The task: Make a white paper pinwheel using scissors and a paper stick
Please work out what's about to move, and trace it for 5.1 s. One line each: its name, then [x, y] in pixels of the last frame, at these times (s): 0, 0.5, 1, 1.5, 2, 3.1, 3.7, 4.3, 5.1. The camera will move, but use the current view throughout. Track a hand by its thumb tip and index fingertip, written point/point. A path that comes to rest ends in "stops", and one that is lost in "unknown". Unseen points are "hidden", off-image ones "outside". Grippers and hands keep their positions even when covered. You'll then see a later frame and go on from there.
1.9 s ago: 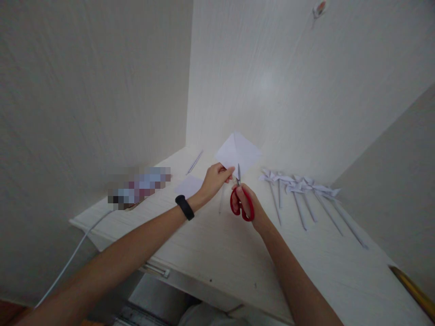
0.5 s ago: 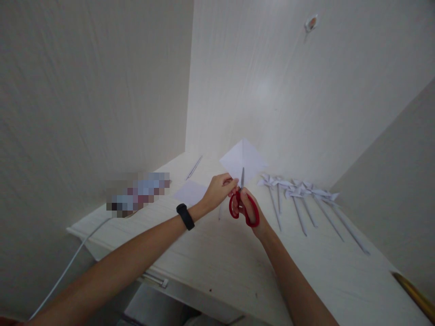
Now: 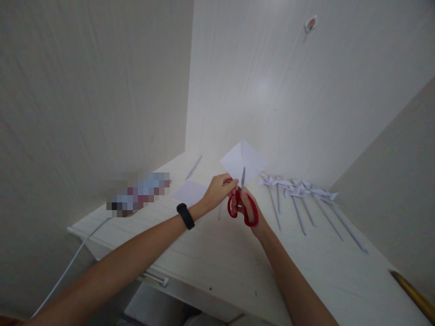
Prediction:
white paper square with diagonal cuts: [243, 164] [244, 164] [242, 165] [243, 167] [244, 167] [245, 170] [241, 170] stops

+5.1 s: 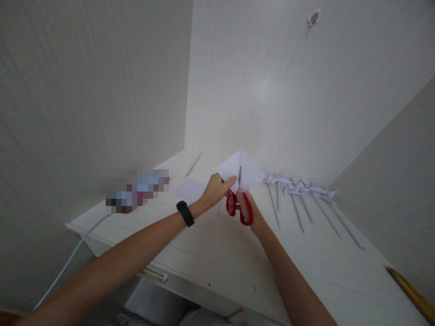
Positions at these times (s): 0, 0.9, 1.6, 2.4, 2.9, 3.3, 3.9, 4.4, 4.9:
red-handled scissors: [239, 195] [240, 196] [240, 196] [239, 196] [239, 196] [239, 196] [235, 200] [247, 201] [249, 206]
white paper square with diagonal cuts: [241, 171] [240, 172] [242, 171] [241, 172] [241, 171] [240, 171] [205, 155] [232, 175] [235, 180]
left hand: [235, 178]/[231, 189] [237, 176]/[230, 188] [236, 176]/[231, 186] [236, 176]/[231, 186] [236, 175]/[231, 186] [236, 175]/[230, 187] [209, 158]/[208, 160] [229, 179]/[229, 173] [232, 184]/[232, 178]
right hand: [238, 188]/[229, 198] [240, 188]/[229, 196] [239, 189]/[227, 195] [238, 190]/[226, 194] [238, 190]/[227, 195] [238, 189]/[227, 194] [230, 203]/[234, 193] [245, 200]/[244, 195] unknown

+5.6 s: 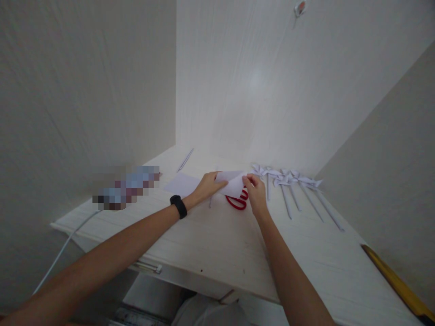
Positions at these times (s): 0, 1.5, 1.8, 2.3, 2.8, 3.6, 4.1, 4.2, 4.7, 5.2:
white paper square with diagonal cuts: [231, 183] [227, 195] [226, 197] [227, 199] stops
right hand: [244, 177]/[242, 180] [237, 180]/[238, 180] [236, 181]/[237, 180] [235, 182]/[236, 180] [234, 183]/[233, 181] [231, 183]/[233, 185] stops

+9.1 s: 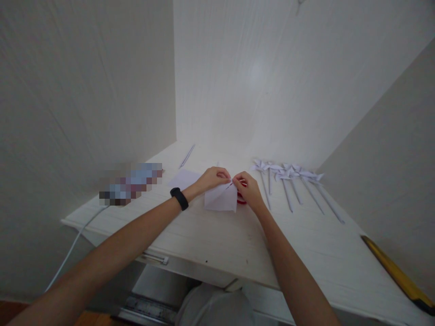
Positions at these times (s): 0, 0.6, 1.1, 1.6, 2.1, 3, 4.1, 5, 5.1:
white paper square with diagonal cuts: [221, 196] [223, 195] [225, 196] [226, 196] [226, 196] [229, 196] stops

